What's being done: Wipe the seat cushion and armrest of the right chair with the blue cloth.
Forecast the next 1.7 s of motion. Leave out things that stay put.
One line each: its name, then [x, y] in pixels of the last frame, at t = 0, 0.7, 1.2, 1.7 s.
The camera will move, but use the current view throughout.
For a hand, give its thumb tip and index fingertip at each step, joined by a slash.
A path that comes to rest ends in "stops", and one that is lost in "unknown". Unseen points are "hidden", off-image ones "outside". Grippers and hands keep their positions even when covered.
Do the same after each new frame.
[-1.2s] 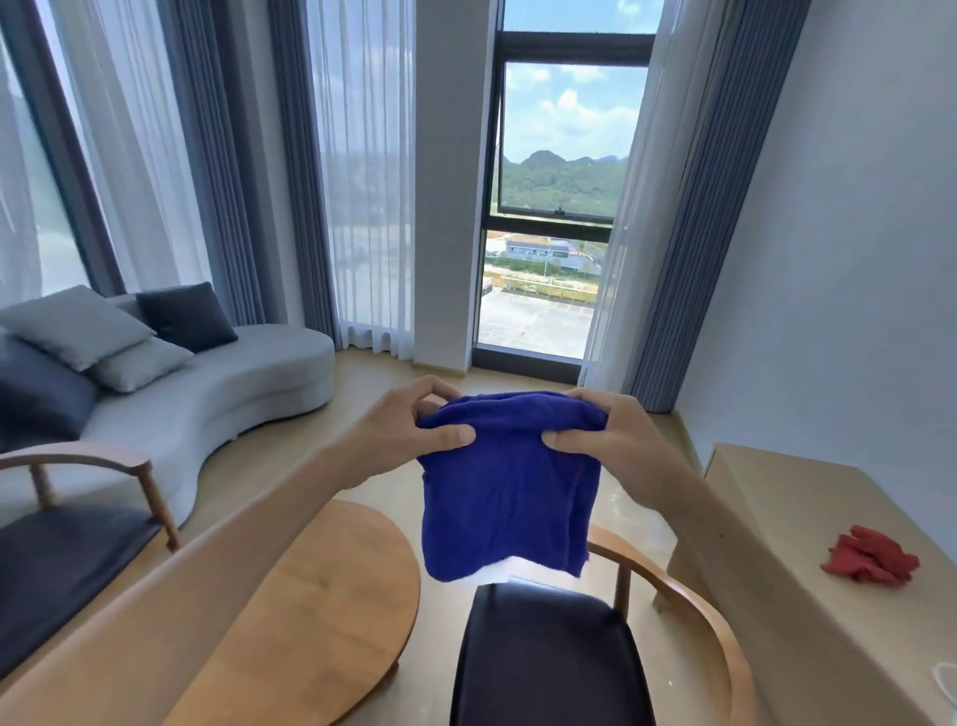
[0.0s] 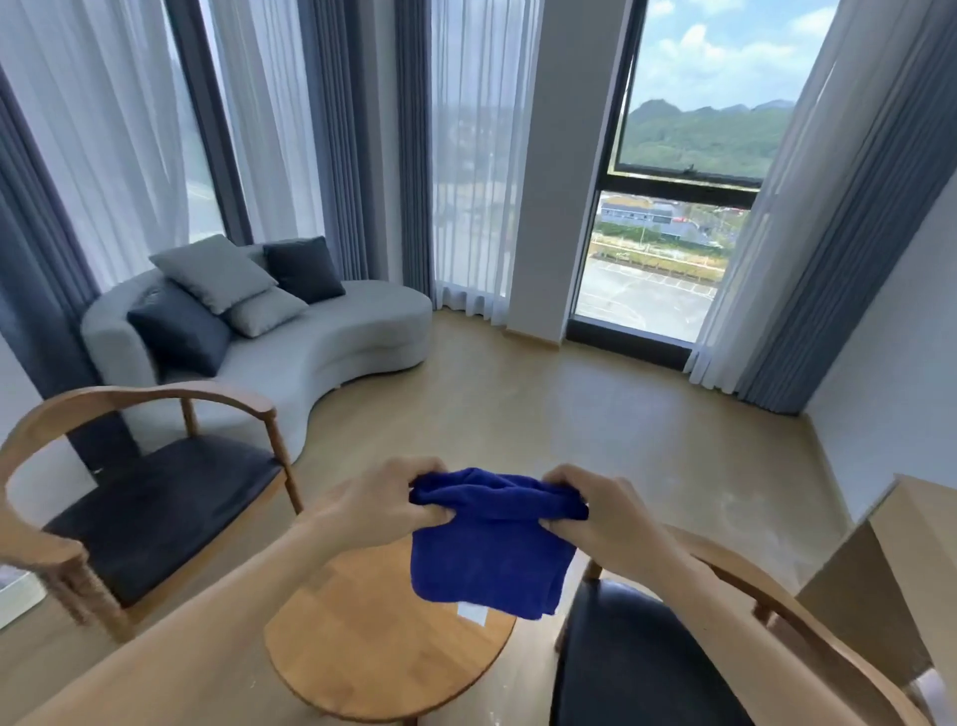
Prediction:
blue cloth: [492, 539] [376, 576] [371, 537] [373, 552]
left hand: [449, 509]/[449, 490] [350, 562]/[354, 554] [354, 523]/[361, 519] [333, 585]/[336, 577]
right hand: [543, 511]/[530, 494] [419, 549]/[410, 551] [407, 522]/[403, 517] [386, 616]/[382, 597]

